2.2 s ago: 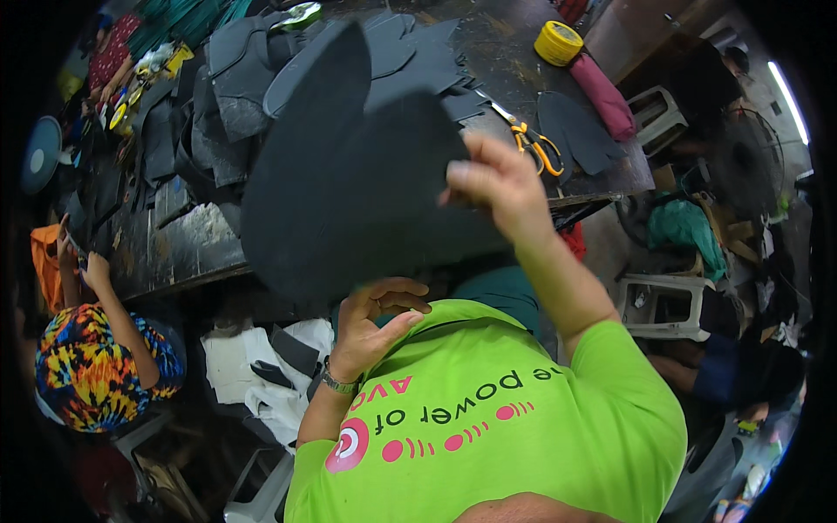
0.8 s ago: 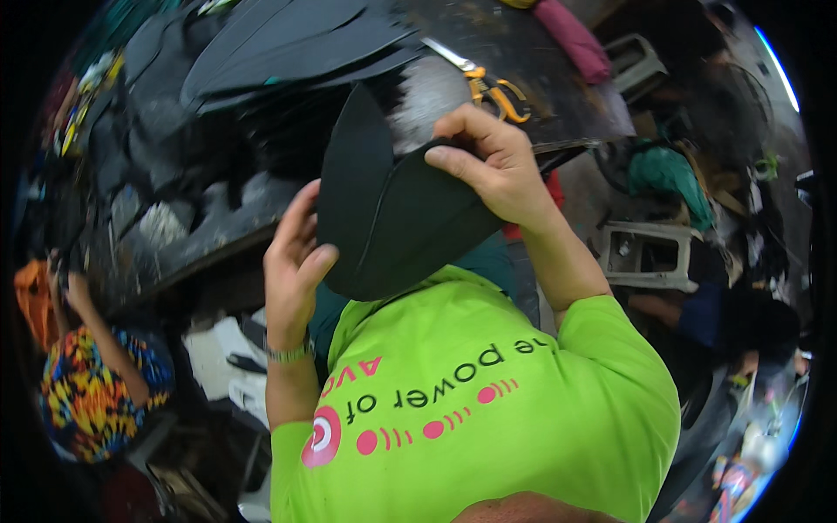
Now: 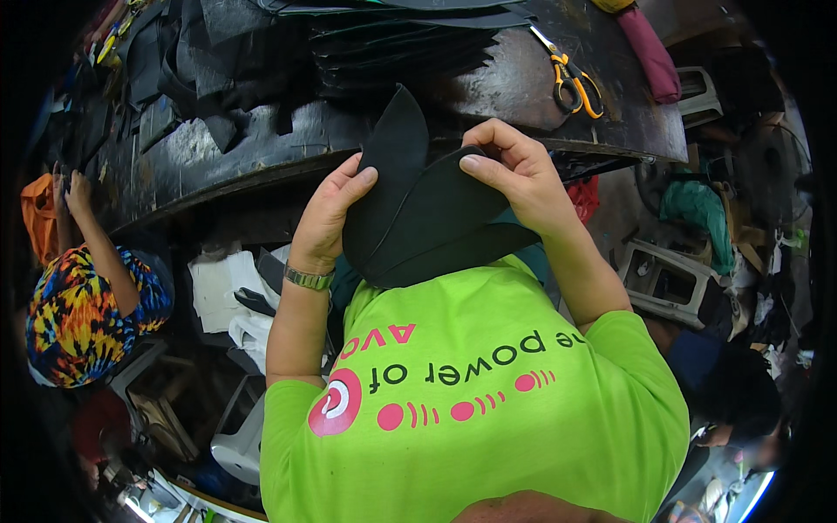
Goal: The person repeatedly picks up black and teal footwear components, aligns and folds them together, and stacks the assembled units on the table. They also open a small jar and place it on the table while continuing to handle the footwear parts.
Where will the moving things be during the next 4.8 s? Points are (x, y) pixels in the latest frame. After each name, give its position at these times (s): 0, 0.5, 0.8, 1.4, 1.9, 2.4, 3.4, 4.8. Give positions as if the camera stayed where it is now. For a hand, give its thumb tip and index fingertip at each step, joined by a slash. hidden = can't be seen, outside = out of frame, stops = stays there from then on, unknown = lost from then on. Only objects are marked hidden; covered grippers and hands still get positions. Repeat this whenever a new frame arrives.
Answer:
black shoe upper with teal lining: (425, 209) (426, 218) (421, 271) (414, 281) (409, 259) (421, 228) (409, 240) (402, 305)
left hand: (375, 173)/(388, 151) (395, 208)/(386, 165) (390, 259)/(390, 240) (405, 295)/(401, 271) (393, 248)/(389, 236) (403, 204)/(402, 201) (391, 222)/(388, 212) (369, 306)/(382, 299)
right hand: (462, 164)/(462, 152) (472, 181)/(467, 168) (492, 233)/(458, 241) (455, 264)/(439, 258) (449, 260)/(429, 249) (443, 228)/(422, 199) (438, 240)/(426, 225) (425, 269)/(416, 271)

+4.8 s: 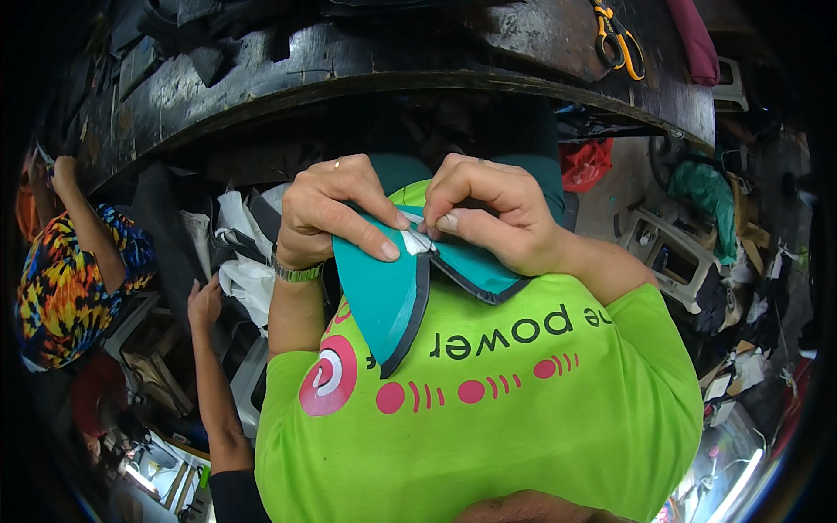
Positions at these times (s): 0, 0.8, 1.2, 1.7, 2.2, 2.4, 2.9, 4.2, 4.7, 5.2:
black shoe upper with teal lining: (416, 261) (401, 271) (411, 262) (402, 262) (441, 157) (445, 154) (430, 142) (349, 90) (318, 113) (338, 95)
left hand: (376, 263)/(392, 253) (395, 258)/(400, 243) (387, 260)/(394, 242) (395, 244)/(398, 231) (421, 150)/(422, 131) (423, 146)/(426, 124) (403, 116)/(406, 98) (350, 143)/(376, 128) (313, 151)/(337, 124) (316, 156)/(350, 172)
right hand: (445, 220)/(435, 222) (455, 265)/(430, 250) (460, 237)/(440, 224) (452, 251)/(436, 239) (469, 158)/(462, 151) (469, 154)/(466, 153) (519, 97)/(497, 115) (426, 134)/(403, 120) (381, 153)/(359, 137) (379, 149)/(359, 136)

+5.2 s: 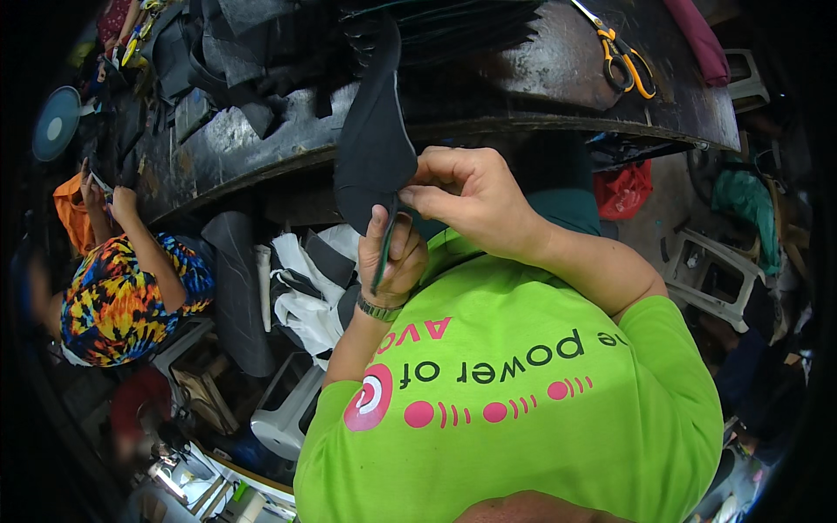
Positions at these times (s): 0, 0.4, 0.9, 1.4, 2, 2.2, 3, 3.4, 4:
black shoe upper with teal lining: (374, 150) (385, 154) (394, 151) (384, 161) (396, 153) (401, 155) (400, 163) (396, 166) (341, 179)
left hand: (361, 203)/(390, 216) (385, 205)/(421, 199) (385, 197)/(427, 212) (371, 193)/(378, 248) (381, 203)/(403, 234) (382, 204)/(413, 228) (425, 225)/(421, 197) (431, 221)/(425, 199) (361, 223)/(377, 194)
right hand: (412, 197)/(394, 186) (434, 192)/(410, 182) (431, 178)/(423, 185) (437, 207)/(427, 186) (446, 199)/(428, 193) (446, 200)/(427, 191) (468, 198)/(448, 182) (467, 198)/(446, 190) (407, 207)/(397, 198)

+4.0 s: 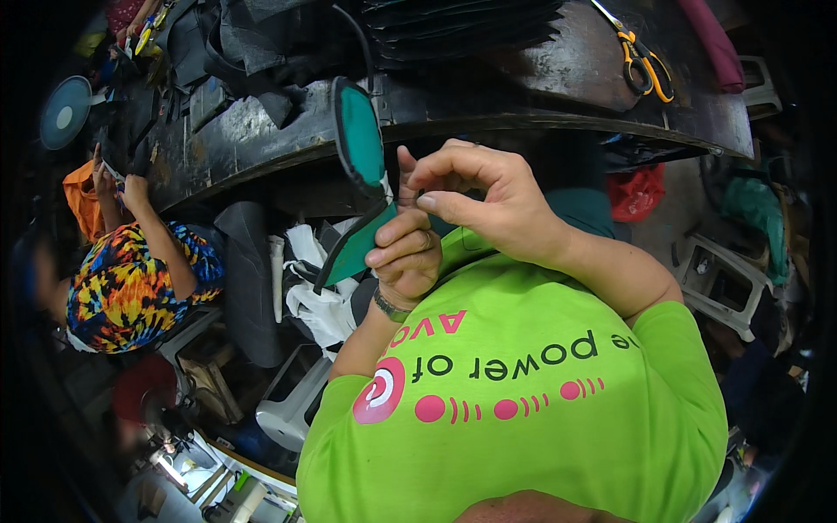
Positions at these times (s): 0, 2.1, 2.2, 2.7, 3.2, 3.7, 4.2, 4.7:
black shoe upper with teal lining: (361, 170) (392, 150) (395, 142) (403, 145) (400, 141) (406, 144) (415, 143) (408, 150)
left hand: (380, 214)/(397, 186) (394, 209)/(408, 211) (393, 202)/(417, 216) (407, 204)/(428, 221) (392, 199)/(415, 219) (415, 197)/(439, 206) (420, 198)/(439, 198) (429, 209)/(441, 189)
right hand: (428, 200)/(418, 190) (426, 191)/(421, 181) (431, 187)/(425, 179) (450, 184)/(439, 185) (447, 187)/(437, 176) (462, 182)/(437, 164) (463, 189)/(440, 169) (472, 178)/(450, 160)

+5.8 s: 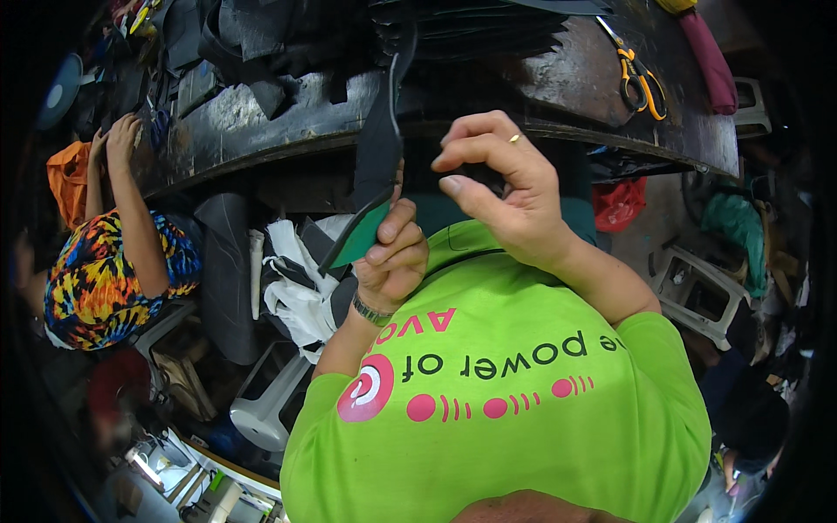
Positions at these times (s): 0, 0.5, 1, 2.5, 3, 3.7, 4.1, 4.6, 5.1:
black shoe upper with teal lining: (377, 163) (380, 166) (384, 151) (377, 152) (400, 159) (409, 156) (402, 210) stops
left hand: (370, 208)/(391, 190) (371, 217)/(391, 202) (374, 208)/(399, 225) (399, 210)/(419, 200) (385, 203)/(416, 206) (406, 229)/(389, 203) (368, 218)/(365, 190) (367, 220)/(361, 189) (392, 234)/(366, 206)
right hand: (453, 186)/(447, 166) (416, 195)/(406, 177) (434, 194)/(428, 186) (445, 180)/(427, 158) (445, 178)/(437, 176) (433, 179)/(423, 188) (442, 191)/(438, 181) (434, 210)/(434, 201) (448, 203)/(442, 202)

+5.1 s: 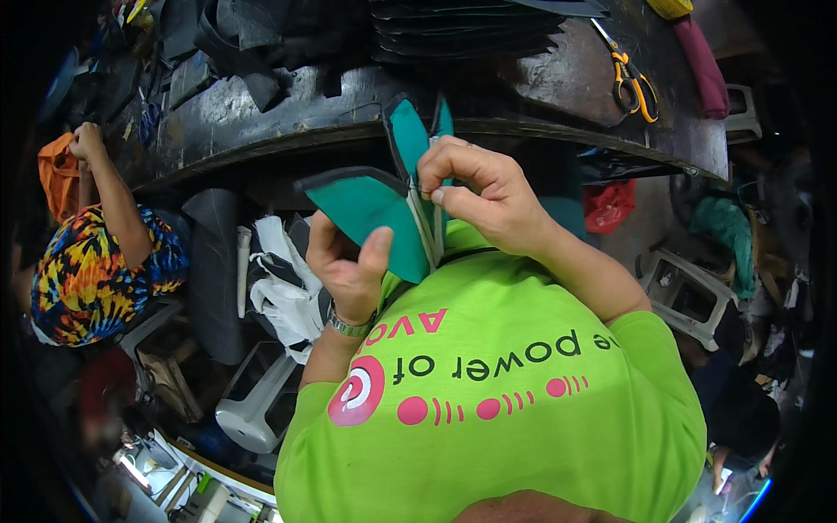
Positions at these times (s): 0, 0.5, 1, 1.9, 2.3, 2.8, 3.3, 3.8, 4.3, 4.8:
black shoe upper with teal lining: (399, 203) (388, 192) (381, 187) (419, 188) (422, 136) (408, 147) (391, 158) (382, 156) (383, 137) (360, 164)
left hand: (382, 227)/(357, 198) (457, 275)/(461, 256) (444, 264)/(428, 249) (431, 248)/(385, 182) (457, 274)/(460, 250) (410, 199)/(439, 180) (399, 212)/(397, 185) (411, 206)/(400, 176) (382, 189)/(397, 168) (348, 216)/(362, 185)
right hand: (440, 195)/(434, 195) (448, 202)/(440, 199) (439, 202)/(433, 196) (469, 161)/(455, 168) (488, 142)/(476, 131) (478, 149)/(470, 142) (487, 129)/(461, 134) (468, 151)/(462, 131) (487, 137)/(478, 109) (404, 182)/(391, 165)

